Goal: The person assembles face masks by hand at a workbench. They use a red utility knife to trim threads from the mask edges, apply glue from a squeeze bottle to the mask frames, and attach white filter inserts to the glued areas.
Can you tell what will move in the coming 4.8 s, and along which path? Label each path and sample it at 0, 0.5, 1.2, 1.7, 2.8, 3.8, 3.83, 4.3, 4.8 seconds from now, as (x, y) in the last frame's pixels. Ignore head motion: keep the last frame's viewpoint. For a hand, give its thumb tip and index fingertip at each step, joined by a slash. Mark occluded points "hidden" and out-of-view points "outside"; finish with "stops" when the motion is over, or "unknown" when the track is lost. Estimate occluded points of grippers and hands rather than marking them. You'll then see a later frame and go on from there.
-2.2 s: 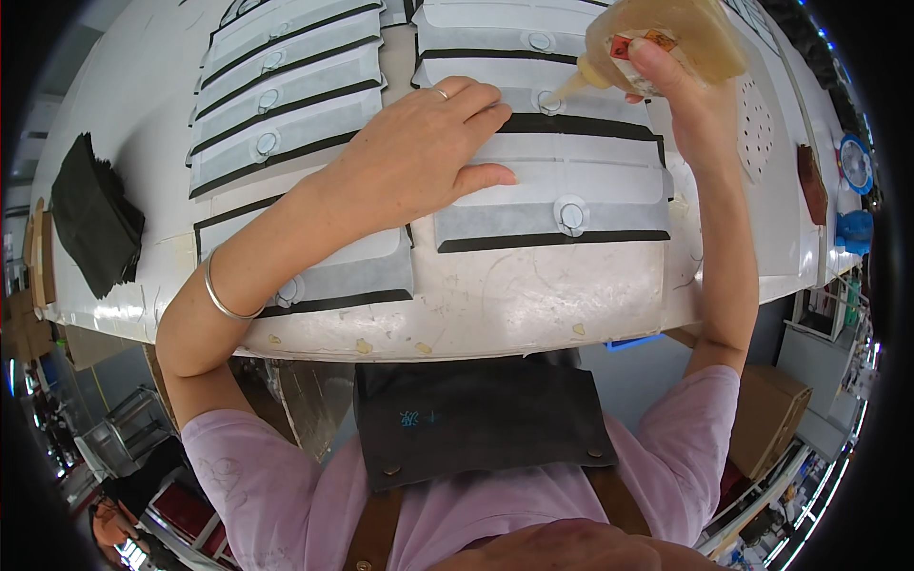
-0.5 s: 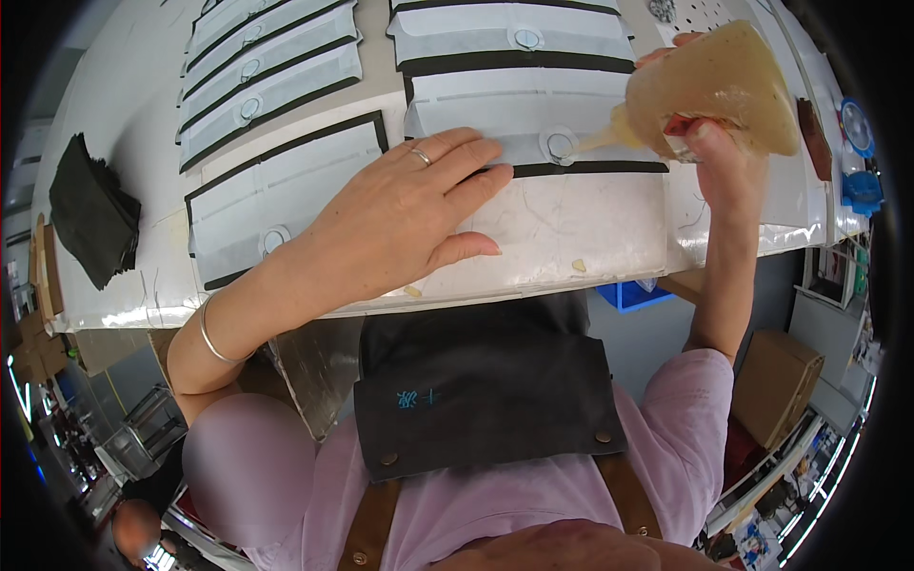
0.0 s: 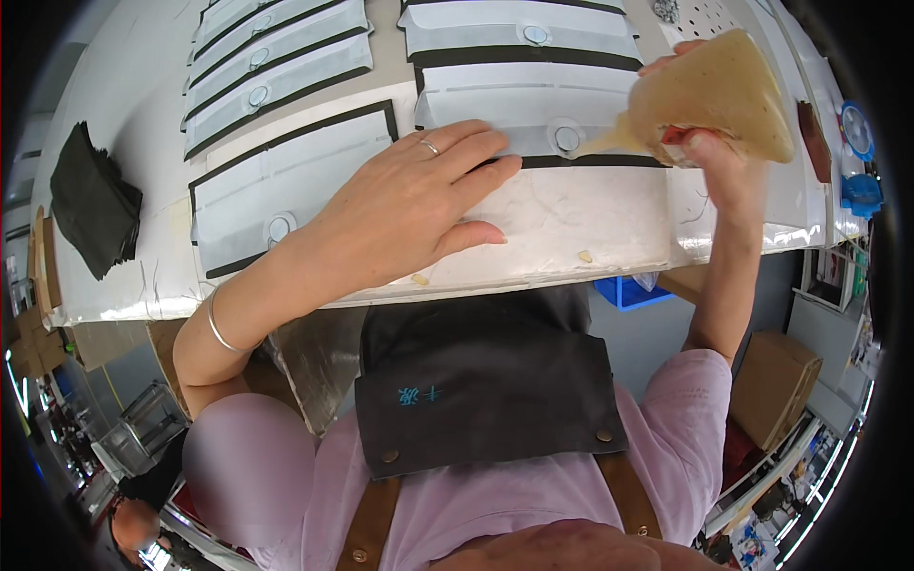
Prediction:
glue squeeze bottle: (703, 103) (797, 77) (285, 87) (298, 86) (578, 38) (558, 77) (558, 80) (585, 121) hidden
left hand: (484, 238)/(508, 165) (232, 270)/(217, 219) (290, 310)/(266, 256) (290, 312)/(266, 256) (376, 303)/(364, 217) (411, 330)/(409, 224) (411, 329)/(409, 224) (410, 327)/(409, 225) (416, 323)/(411, 223)

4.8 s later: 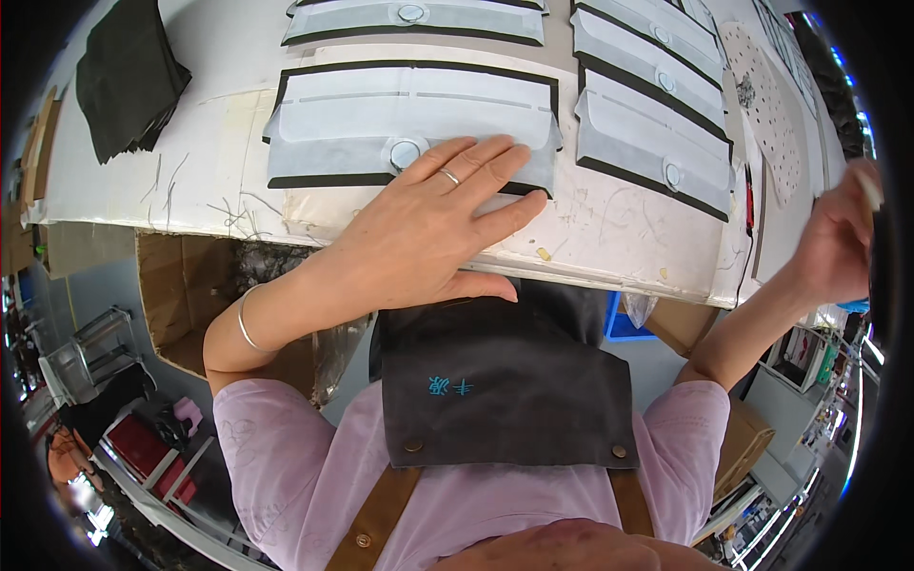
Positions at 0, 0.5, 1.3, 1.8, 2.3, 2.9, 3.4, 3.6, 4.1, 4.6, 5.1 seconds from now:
glue squeeze bottle: hidden (524, 9) (388, 11) (389, 23) outside (748, 170) (719, 193) (802, 182) (730, 153) (717, 144) (829, 170)
left hand: (504, 298)/(538, 198) (416, 277)/(372, 155) (433, 275)/(393, 152) (432, 272)/(392, 151) (428, 271)/(393, 151) (497, 295)/(516, 191) (528, 282)/(541, 193) (517, 293)/(531, 199) (564, 255)/(585, 165) (565, 266)/(584, 169) (573, 284)/(592, 183)

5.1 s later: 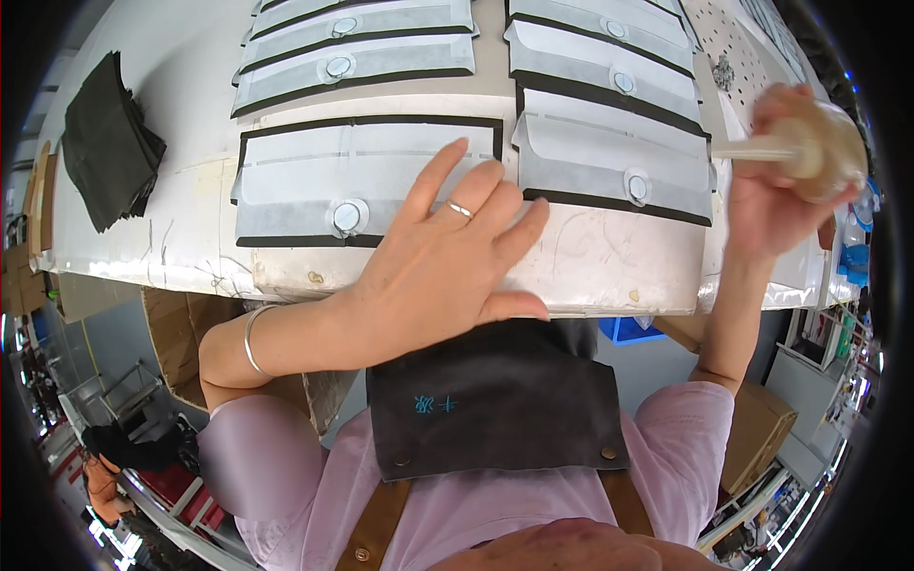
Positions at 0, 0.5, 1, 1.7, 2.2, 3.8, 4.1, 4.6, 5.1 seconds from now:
glue squeeze bottle: (817, 150) (686, 38) (646, 17) (749, 25) outside hidden (797, 186) (784, 195) (779, 209)
left hand: (530, 317)/(539, 213) (520, 175)/(512, 92) (538, 167)/(525, 80) (530, 175)/(518, 81) (543, 102)/(524, 24) (538, 84)/(518, 15) (631, 218)/(665, 140) (629, 273)/(679, 195) (626, 277)/(678, 210)
right hand: (850, 192)/(797, 81) (675, 44)/(658, 11) (615, 32)/outside (774, 43)/outside outside unknown

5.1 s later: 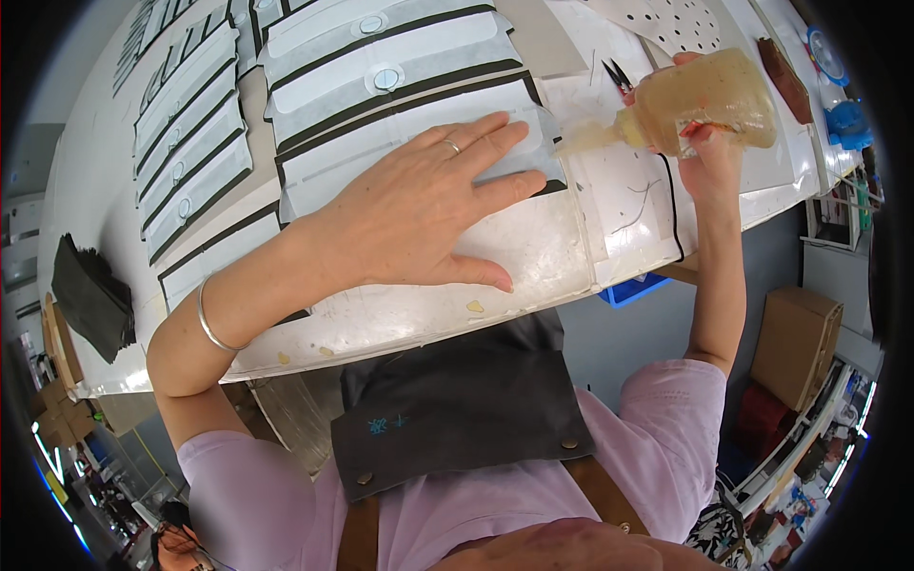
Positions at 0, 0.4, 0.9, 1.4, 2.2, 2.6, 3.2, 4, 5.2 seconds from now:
glue squeeze bottle: (700, 104) (700, 101) (705, 109) (788, 26) outside outside outside outside (790, 25)
right hand: (690, 121)/(674, 55) (684, 126)/(664, 56) (697, 157)/(669, 53) (781, 23)/outside outside outside unknown

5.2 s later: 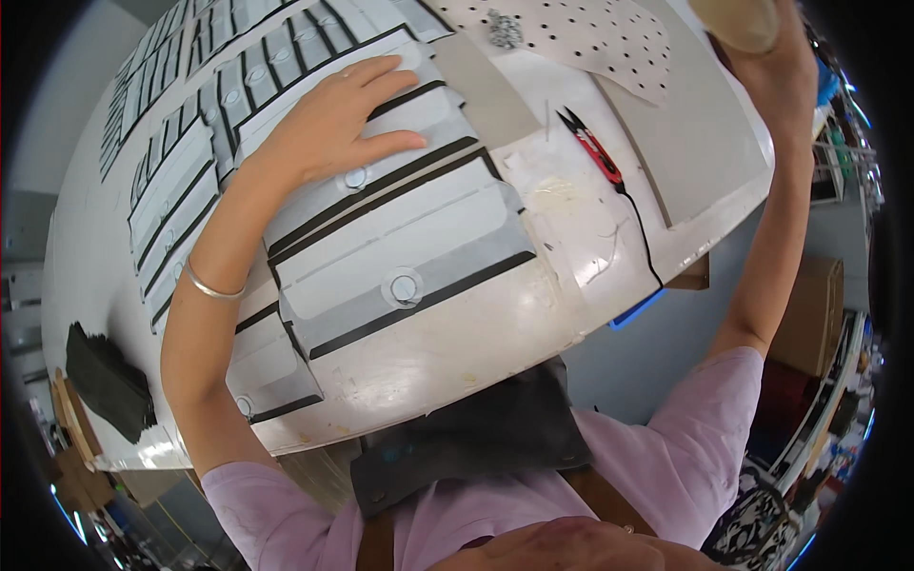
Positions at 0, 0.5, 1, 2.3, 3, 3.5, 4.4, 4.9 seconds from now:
glue squeeze bottle: (734, 20) (715, 128) (714, 146) stops
small white strip: hidden hidden hidden (577, 173) (340, 373) (316, 364) (301, 359) (306, 354)
bunch of small white strips: hidden hidden hidden (561, 159) (348, 465) (348, 439) (348, 426) (350, 426)
left hand: (412, 140)/(407, 80) (483, 110)/(484, 72) (555, 91)/(565, 77) (577, 161)/(564, 162) (335, 460)/(332, 456) (328, 425)/(321, 429) (329, 416)/(322, 417) (333, 420)/(325, 419)

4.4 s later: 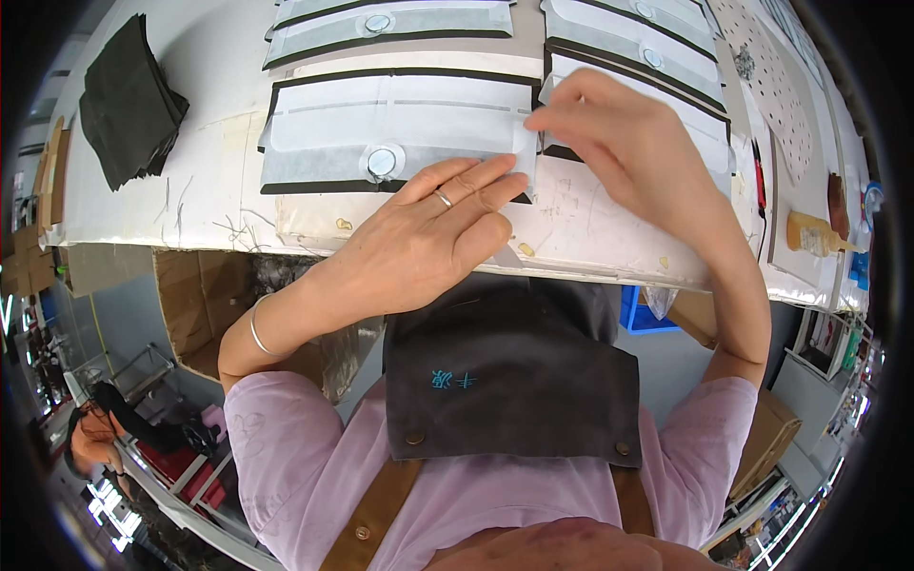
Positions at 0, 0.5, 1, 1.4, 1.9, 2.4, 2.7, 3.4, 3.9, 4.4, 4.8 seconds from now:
small white strip: hidden hidden (550, 164) (572, 137) (554, 116) (554, 113) (552, 116) (552, 115) (559, 106) (564, 120) (565, 121)
bunch of small white strips: (506, 257) (508, 258) (497, 177) (486, 170) hidden hidden hidden hidden hidden hidden hidden
left hand: (480, 237)/(479, 232) (483, 243)/(481, 236) (532, 190)/(502, 179) (496, 165)/(484, 152) (478, 148)/(535, 119) (482, 151)/(547, 126) (481, 151)/(546, 122) (452, 172)/(517, 131) (441, 124)/(506, 77) (470, 134)/(534, 110) (488, 151)/(545, 129)
right hand: (569, 141)/(548, 124) (575, 171)/(541, 139) (553, 190)/(557, 156) (581, 135)/(593, 137) (561, 107)/(578, 113) (572, 101)/(567, 70) (591, 140)/(561, 106) (563, 105)/(573, 91) (572, 91)/(582, 90) (567, 101)/(578, 96) (572, 99)/(586, 98)

